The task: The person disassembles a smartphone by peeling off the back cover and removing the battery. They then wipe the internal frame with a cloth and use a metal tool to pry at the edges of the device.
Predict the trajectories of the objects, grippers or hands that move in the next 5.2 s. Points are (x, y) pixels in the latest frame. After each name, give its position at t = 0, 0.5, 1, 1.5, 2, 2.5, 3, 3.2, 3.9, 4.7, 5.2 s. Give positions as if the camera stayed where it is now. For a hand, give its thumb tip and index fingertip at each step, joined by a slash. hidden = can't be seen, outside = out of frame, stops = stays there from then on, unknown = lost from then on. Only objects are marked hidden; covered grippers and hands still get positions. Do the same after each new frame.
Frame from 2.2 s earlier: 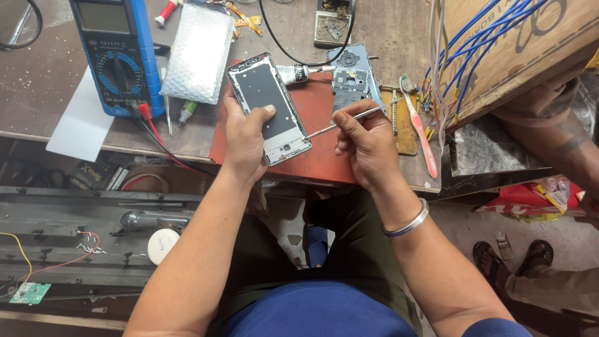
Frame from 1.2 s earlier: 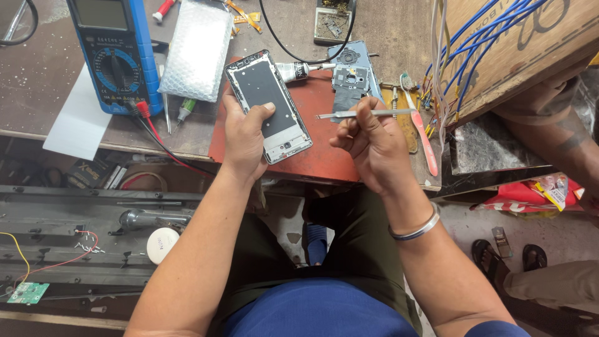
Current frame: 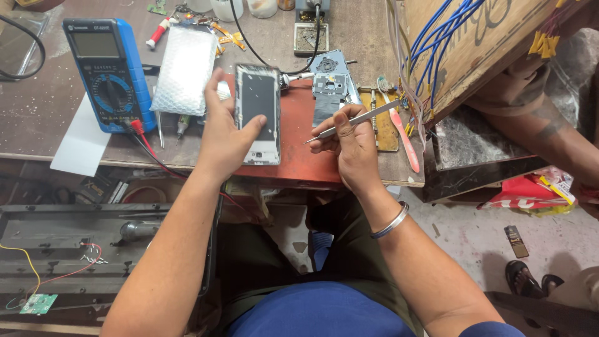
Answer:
opened smartphone frame: (257, 114) (272, 127) (273, 129) (274, 125) (274, 125) (274, 125) (274, 125) (273, 128) (270, 121) (257, 113) (258, 113)
metal tweezers: (356, 121) (355, 118) (347, 122) (349, 135) (351, 137) (352, 144) (357, 135) (358, 135) (355, 139) (348, 151) (348, 148)
left hand: (262, 118)/(220, 66) (274, 134)/(254, 102) (271, 126)/(257, 98) (295, 138)/(293, 136) (287, 146)/(262, 141) (290, 152)/(291, 146) (276, 131)/(248, 111) (286, 142)/(253, 97) (280, 127)/(270, 107) (267, 119)/(254, 96) (266, 118)/(254, 96)
right hand: (343, 114)/(337, 116) (335, 117)/(336, 115) (316, 130)/(327, 121) (318, 138)/(328, 132) (321, 139)/(336, 129) (320, 148)/(334, 139) (326, 138)/(343, 125) (328, 139)/(343, 126) (326, 139)/(326, 123) (312, 156)/(307, 148) (305, 152)/(305, 148)

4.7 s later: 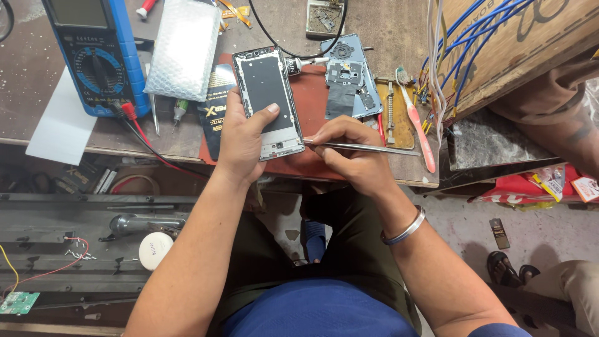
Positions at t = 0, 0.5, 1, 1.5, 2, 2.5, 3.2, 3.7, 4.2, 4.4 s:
metal tweezers: (361, 147) (360, 144) (364, 147) (363, 144) (361, 144) (359, 146) (362, 143) (361, 138) stops
right hand: (321, 151)/(317, 142) (314, 146)/(314, 142) stops

